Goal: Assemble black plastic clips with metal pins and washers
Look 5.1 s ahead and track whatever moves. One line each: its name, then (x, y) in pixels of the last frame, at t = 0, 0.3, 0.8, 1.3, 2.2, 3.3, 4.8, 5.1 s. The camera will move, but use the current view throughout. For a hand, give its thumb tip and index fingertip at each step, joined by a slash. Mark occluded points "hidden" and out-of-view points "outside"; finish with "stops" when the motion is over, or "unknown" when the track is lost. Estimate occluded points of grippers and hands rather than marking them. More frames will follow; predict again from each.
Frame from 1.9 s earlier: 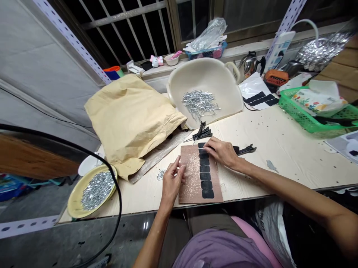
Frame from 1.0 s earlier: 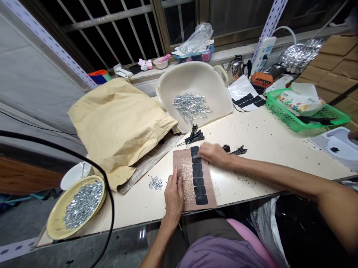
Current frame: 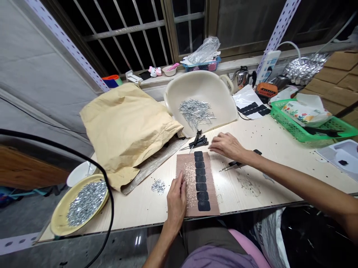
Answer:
black plastic clip with metal pin: hidden (197, 141) (221, 144) (225, 159) (203, 183) (197, 183) (208, 180) (209, 179)
left hand: (185, 184)/(185, 172) (158, 185)/(160, 179) (163, 157)/(165, 156) (150, 190)/(153, 188) (151, 193)/(155, 190) (168, 180)/(170, 179) (181, 178)/(182, 176) (182, 178)/(183, 176)
right hand: (210, 151)/(211, 150) (190, 146)/(190, 147) (211, 144)/(204, 136) (216, 161)/(208, 152) (191, 187)/(182, 180) (183, 183)/(175, 178) (191, 179)/(192, 178) (191, 179)/(190, 178)

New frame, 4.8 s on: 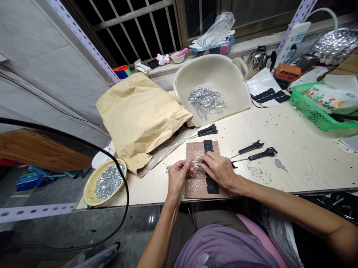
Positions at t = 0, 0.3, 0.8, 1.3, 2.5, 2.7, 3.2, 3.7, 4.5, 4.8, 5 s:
black plastic clip with metal pin: (218, 165) (219, 164) (225, 164) (236, 143) (245, 140) (243, 141) (238, 146) (235, 149) (229, 149) (226, 151) (225, 153)
left hand: (192, 162)/(192, 161) (193, 162)/(193, 160) (200, 160)/(200, 159) (197, 157)/(193, 150) (206, 137)/(207, 139) (207, 134)/(207, 135) (209, 139)/(208, 139) (205, 143)/(205, 143) (201, 145)/(202, 144) stops
right hand: (201, 164)/(201, 163) (201, 163)/(200, 163) (207, 161)/(206, 162) (217, 143)/(217, 143) (227, 140)/(221, 137) (225, 140)/(219, 137) (222, 144)/(216, 142) (217, 145)/(215, 146) (210, 147)/(209, 148) (208, 149)/(206, 147) (208, 148)/(206, 149)

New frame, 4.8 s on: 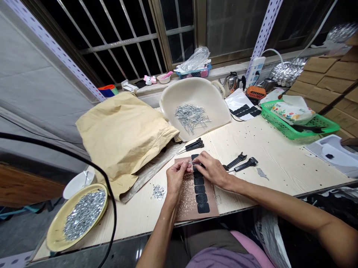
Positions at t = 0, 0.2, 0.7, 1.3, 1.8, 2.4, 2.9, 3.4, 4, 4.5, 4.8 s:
black plastic clip with metal pin: (213, 166) (212, 168) (215, 169) (217, 169) (221, 161) (221, 170) (216, 164) (216, 168) (227, 153) (233, 160) (233, 160)
left hand: (188, 162)/(190, 162) (188, 163)/(189, 162) (192, 163)/(192, 163) (195, 163)/(195, 164) (190, 163)/(191, 162) (185, 163)/(186, 159) (183, 164)/(184, 160) (183, 164)/(184, 159) (182, 164)/(184, 160) (156, 203)/(159, 199) (163, 198)/(165, 193)
right hand: (195, 166)/(194, 164) (195, 165)/(194, 165) (199, 166)/(198, 167) (201, 166)/(199, 166) (205, 161)/(205, 162) (206, 173)/(206, 176) (202, 167)/(203, 170) (202, 170)/(202, 172) (209, 155)/(211, 155) (186, 153)/(186, 152) (189, 149)/(188, 148)

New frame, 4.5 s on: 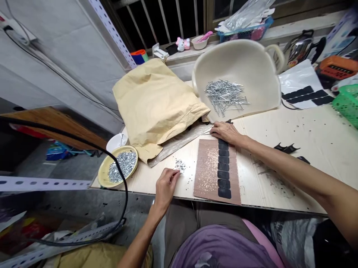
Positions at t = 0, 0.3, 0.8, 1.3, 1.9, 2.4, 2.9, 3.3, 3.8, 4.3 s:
black plastic clip with metal pin: (223, 128) (228, 130) (231, 154) (223, 165) (242, 186) (255, 203) (244, 195) (249, 183) (247, 176) (244, 177)
left hand: (178, 173)/(180, 171) (184, 171)/(186, 167) (185, 162)/(185, 164) (192, 156)/(191, 158) (204, 169)/(202, 168) (211, 184)/(212, 181) (204, 182)/(202, 183) (216, 172)/(211, 172) (215, 166)/(210, 169) (212, 165)/(209, 169)
right hand: (212, 134)/(212, 133) (217, 130)/(215, 129) (217, 152)/(209, 147) (205, 162)/(199, 158) (220, 175)/(213, 172) (227, 192)/(223, 187) (217, 186)/(214, 183) (225, 176)/(223, 173) (223, 171)/(221, 170) (221, 169)/(219, 168)

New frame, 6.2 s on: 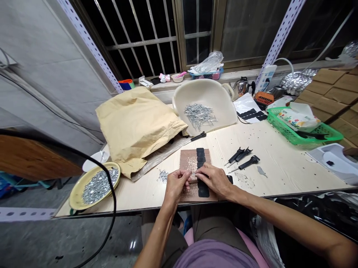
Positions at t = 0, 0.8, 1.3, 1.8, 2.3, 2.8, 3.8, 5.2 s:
black plastic clip with metal pin: (217, 177) (216, 175) (216, 174) (224, 163) (222, 175) (220, 150) (219, 159) (243, 157)
left hand: (193, 171)/(190, 176) (193, 170)/(189, 176) (192, 170)/(189, 175) (189, 168)/(191, 169) (190, 174)/(191, 172) (189, 174)/(190, 172) stops
right hand: (197, 175)/(196, 175) (198, 174)/(196, 174) (199, 173)/(195, 173) (208, 161)/(205, 160) (208, 168)/(205, 171) (206, 158)/(207, 161) (205, 163)/(204, 164) (225, 154)/(227, 155)

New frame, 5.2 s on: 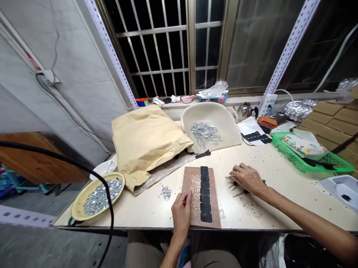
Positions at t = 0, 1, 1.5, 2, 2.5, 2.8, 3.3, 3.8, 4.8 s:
black plastic clip with metal pin: (249, 180) (252, 190) stops
black plastic clip with metal pin: (203, 154) (209, 156) (203, 190) (205, 192) (211, 196) (215, 194) (220, 194) (215, 194) (214, 194)
left hand: (192, 195)/(193, 194) (159, 201)/(161, 197) (167, 193)/(168, 195) (178, 192)/(178, 192) (183, 190)/(184, 190) (188, 190)/(189, 192) (196, 187)/(195, 196) (194, 189)/(192, 200) (191, 188)/(190, 197)
right hand: (230, 175)/(232, 176) (200, 158)/(198, 156) (190, 188)/(185, 186) (189, 192)/(184, 190) (193, 193)/(191, 192) (197, 193)/(195, 192) (202, 191)/(202, 194) (200, 193)/(200, 197) (199, 192)/(197, 193)

